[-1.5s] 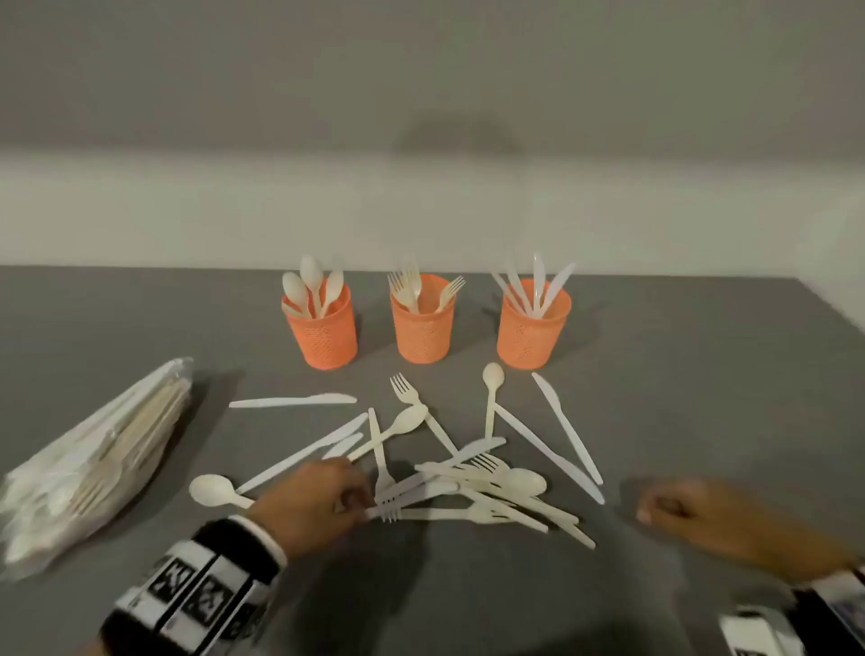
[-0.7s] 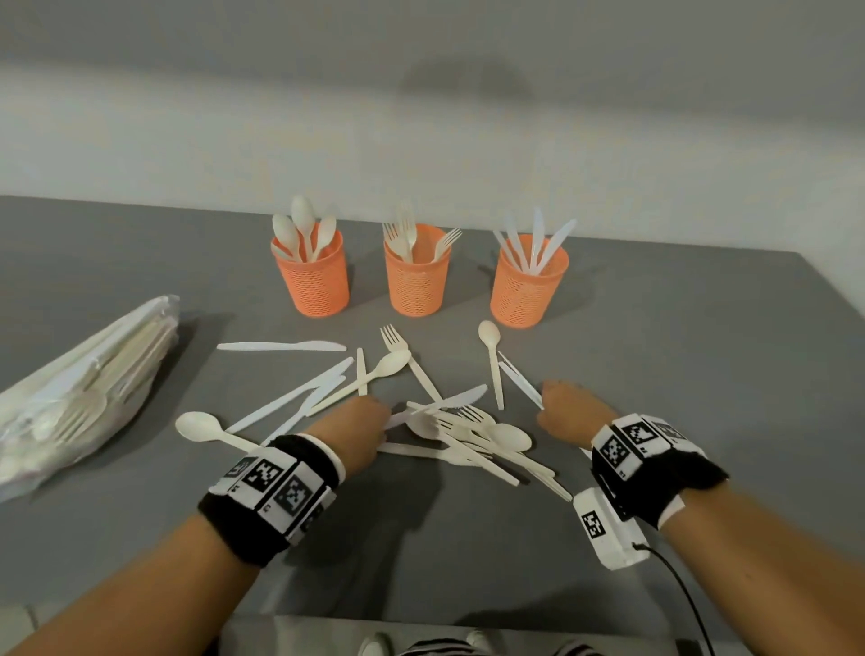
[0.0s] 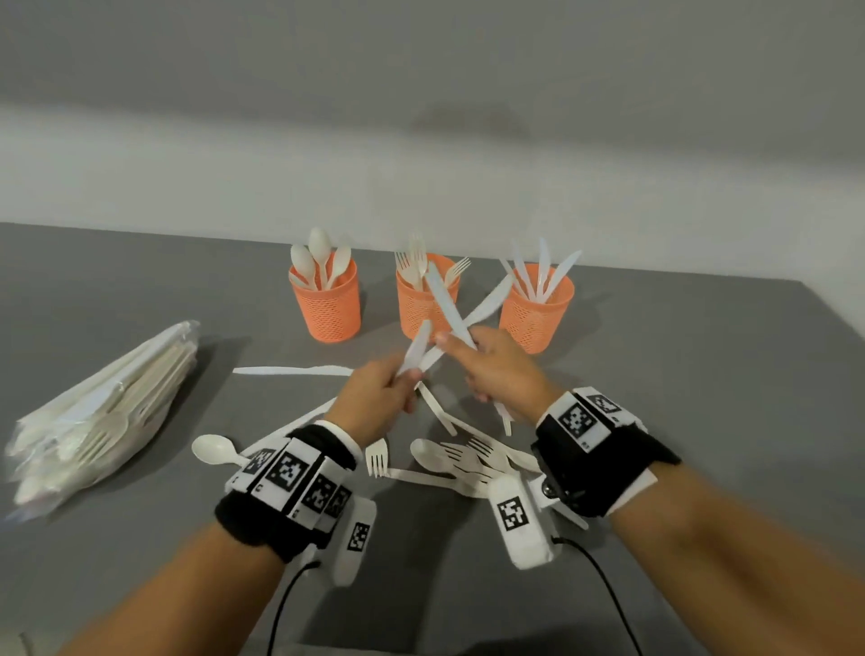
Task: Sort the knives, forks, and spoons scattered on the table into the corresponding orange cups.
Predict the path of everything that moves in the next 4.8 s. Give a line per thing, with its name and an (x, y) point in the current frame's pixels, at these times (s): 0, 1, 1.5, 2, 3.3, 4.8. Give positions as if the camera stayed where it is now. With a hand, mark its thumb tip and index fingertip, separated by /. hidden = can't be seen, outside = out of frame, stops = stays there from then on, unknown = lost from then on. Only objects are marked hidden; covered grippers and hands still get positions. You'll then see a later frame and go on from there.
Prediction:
bunch of mixed plastic cutlery: (466, 465) (466, 465) (457, 467) (463, 447) (433, 358) (353, 335)
bunch of white plastic knives: (453, 318) (422, 353) (354, 384) (381, 393) (415, 351) hidden
left hand: (416, 364)/(422, 386) (432, 318)/(443, 354) (359, 349)/(360, 359) (399, 380)/(395, 395) (448, 346)/(451, 320) (358, 296)/(367, 291)
right hand: (437, 333)/(442, 356) (420, 375)/(410, 372) (457, 511)/(479, 443) (488, 458)/(484, 452) (436, 304)/(419, 299) (384, 342)/(386, 349)

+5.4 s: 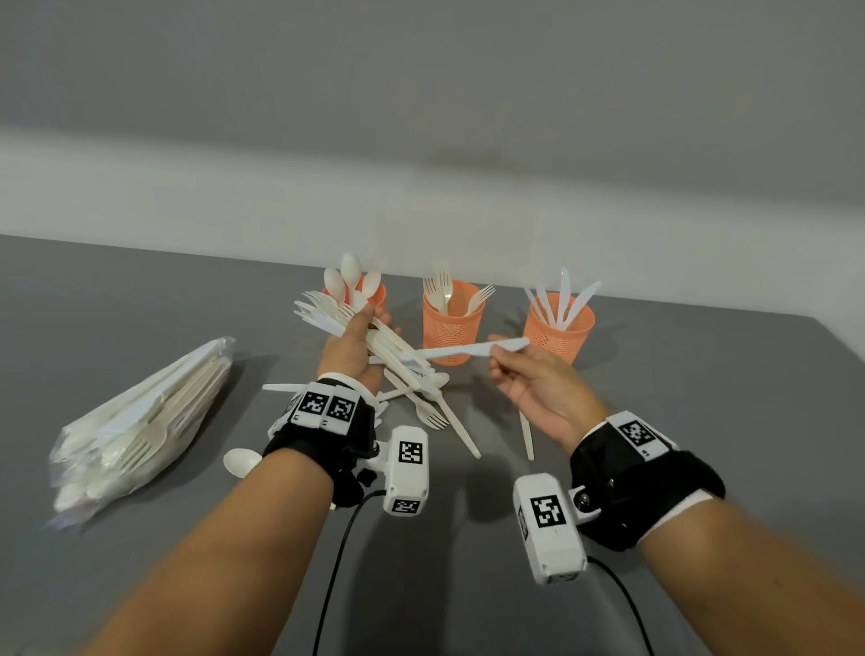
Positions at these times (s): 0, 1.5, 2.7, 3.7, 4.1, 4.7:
bunch of mixed plastic cutlery: (372, 341) (389, 324) (448, 339) (438, 334) (432, 323) (429, 306)
bunch of white plastic knives: (466, 350) (486, 384) (545, 289) (545, 303) stops
left hand: (373, 304)/(377, 305) (397, 297)/(400, 299) (467, 327)/(472, 319) (438, 323)/(437, 310) (427, 313)/(428, 295) (435, 318)/(439, 301)
right hand: (492, 350)/(488, 343) (467, 393)/(476, 403) (527, 261)/(528, 247) (439, 328)/(432, 315) (439, 320)/(430, 308) (419, 295)/(430, 311)

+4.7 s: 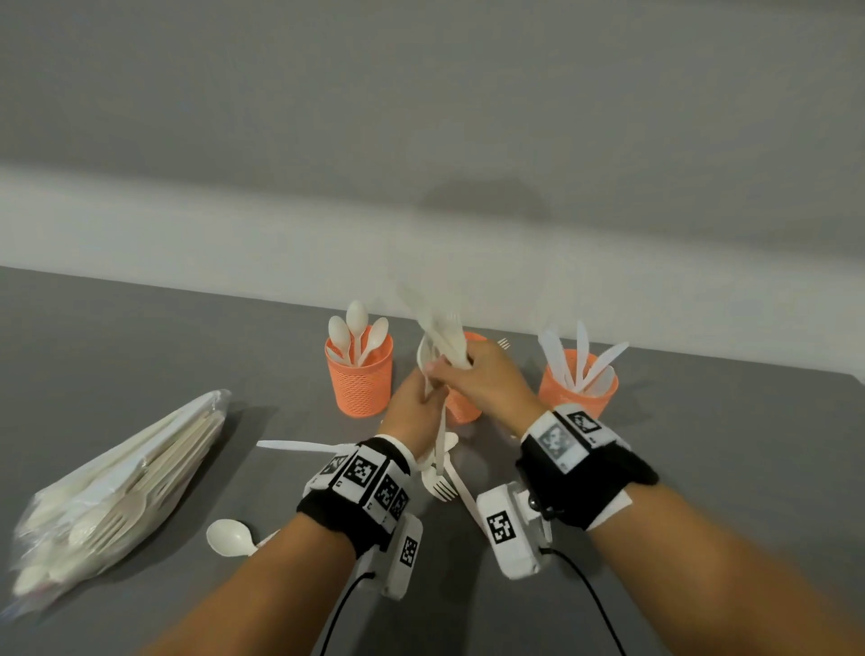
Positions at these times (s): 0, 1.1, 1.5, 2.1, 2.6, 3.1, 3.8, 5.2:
bunch of mixed plastic cutlery: (438, 368) (371, 376) (354, 375) (402, 359) (375, 368) hidden hidden hidden
left hand: (444, 380)/(449, 360) (381, 364)/(381, 345) (340, 337)/(355, 326) (395, 391)/(420, 395) (392, 344)/(394, 371) unknown
right hand: (427, 357)/(439, 374) (427, 319)/(432, 299) (396, 377)/(397, 381) (399, 360)/(379, 373) (381, 395)/(380, 416) unknown

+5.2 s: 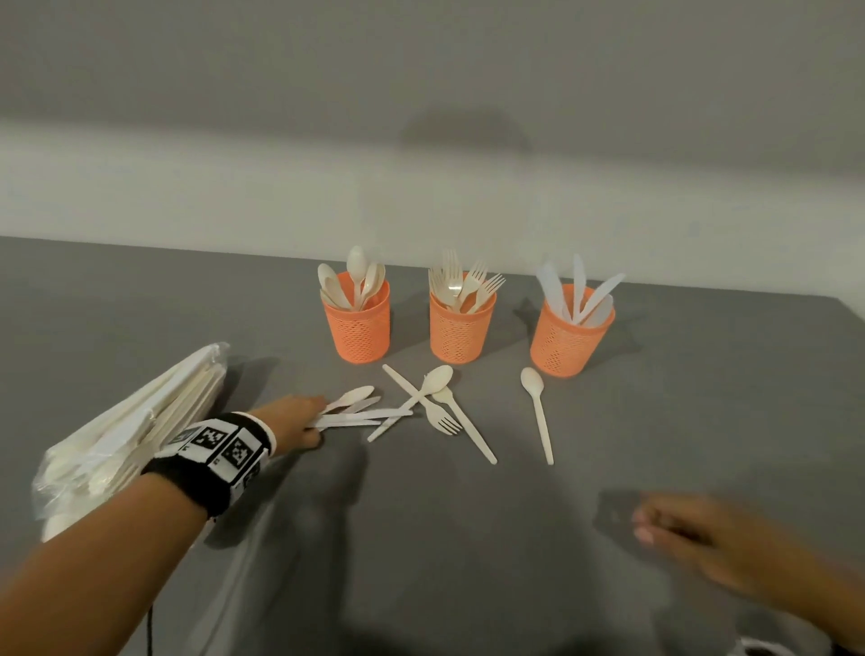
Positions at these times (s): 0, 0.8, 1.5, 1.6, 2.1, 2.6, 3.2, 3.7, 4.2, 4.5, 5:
cream plastic spoon: (539, 411) (501, 399) (495, 426) (489, 422) (499, 379) (480, 382) hidden hidden hidden hidden hidden
cream plastic fork: (465, 421) (490, 427) (497, 430) (498, 428) (512, 401) hidden hidden hidden hidden hidden hidden
small bunch of plastic cutlery: hidden (426, 383) (440, 403) (434, 395) (434, 383) (461, 374) (468, 353) (468, 372) (457, 348) (470, 344) (477, 340)
few white plastic knives: hidden hidden hidden hidden hidden hidden (476, 305) (504, 347) (659, 183) (597, 289) (593, 289)

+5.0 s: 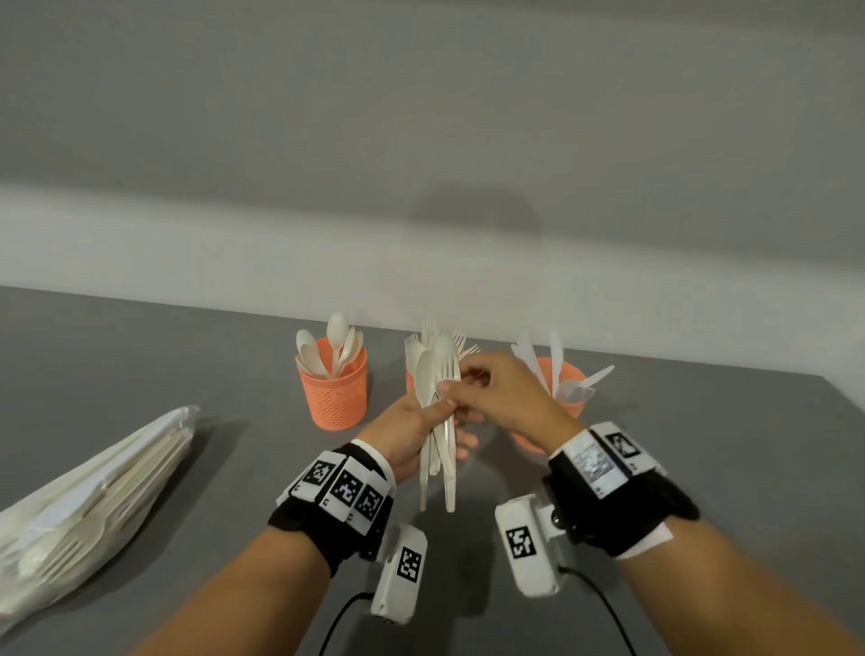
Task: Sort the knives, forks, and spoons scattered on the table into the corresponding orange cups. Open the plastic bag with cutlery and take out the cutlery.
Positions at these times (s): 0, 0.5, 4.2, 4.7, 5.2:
clear zip bag of cutlery: (92, 511) (92, 511) (418, 541) (402, 567) (399, 563)
small bunch of plastic cutlery: (437, 417) (410, 403) hidden hidden hidden
left hand: (458, 394)/(478, 396) (430, 389)/(448, 403) (398, 495)/(397, 455) (385, 484)/(360, 490) (292, 517)/(284, 517)
right hand: (440, 385)/(446, 387) (448, 348)/(449, 359) outside (429, 527)/(420, 525) (496, 501)/(487, 511)

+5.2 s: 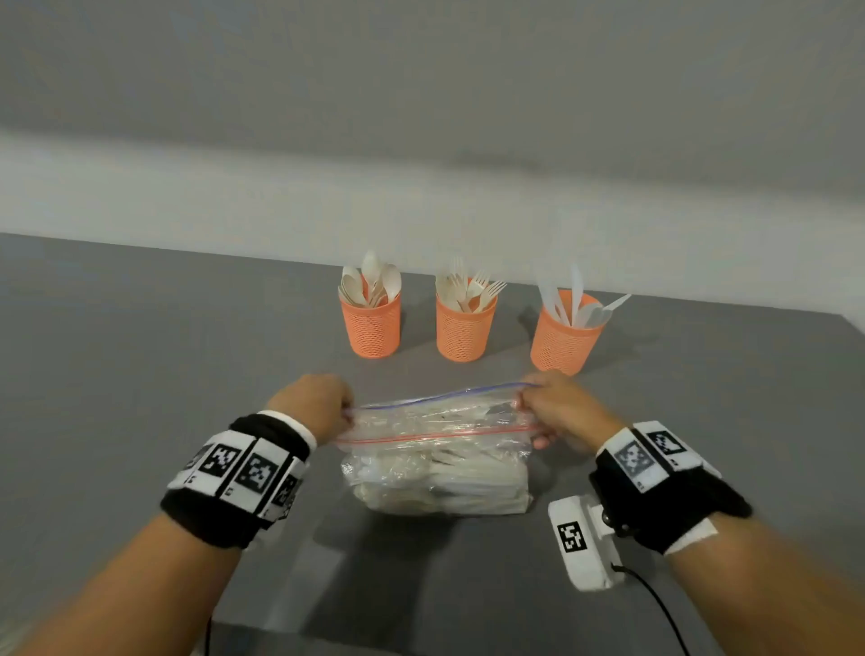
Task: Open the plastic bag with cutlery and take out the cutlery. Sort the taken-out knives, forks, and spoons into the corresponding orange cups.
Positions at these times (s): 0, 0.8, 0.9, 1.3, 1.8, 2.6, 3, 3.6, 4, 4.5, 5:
clear zip bag of cutlery: (437, 453) (457, 404) (462, 395) (464, 427) (468, 412) (454, 429) (453, 432) (455, 440) (455, 432) (466, 443) (466, 443)
large bundle of plastic cutlery: hidden hidden hidden hidden (449, 408) (441, 409) (438, 404) (475, 373) (525, 338) (478, 328) (432, 330)
left hand: (347, 412)/(339, 415) (390, 380)/(394, 389) (376, 356)/(390, 364) (410, 391)/(428, 393) (419, 422)/(425, 343) (383, 417)/(400, 361) (394, 399)/(399, 364) (386, 400)/(391, 406) (387, 390)/(395, 373) (502, 317)/(499, 317) (467, 300)/(465, 294)
right hand: (520, 403)/(513, 408) (533, 357)/(525, 363) (522, 357)/(517, 362) (481, 388)/(464, 383) (465, 446)/(472, 394) (451, 444)/(451, 406) (447, 442)/(445, 408) (469, 412)/(471, 370) (496, 342)/(501, 321) (453, 346)/(440, 312) (407, 339)/(405, 334)

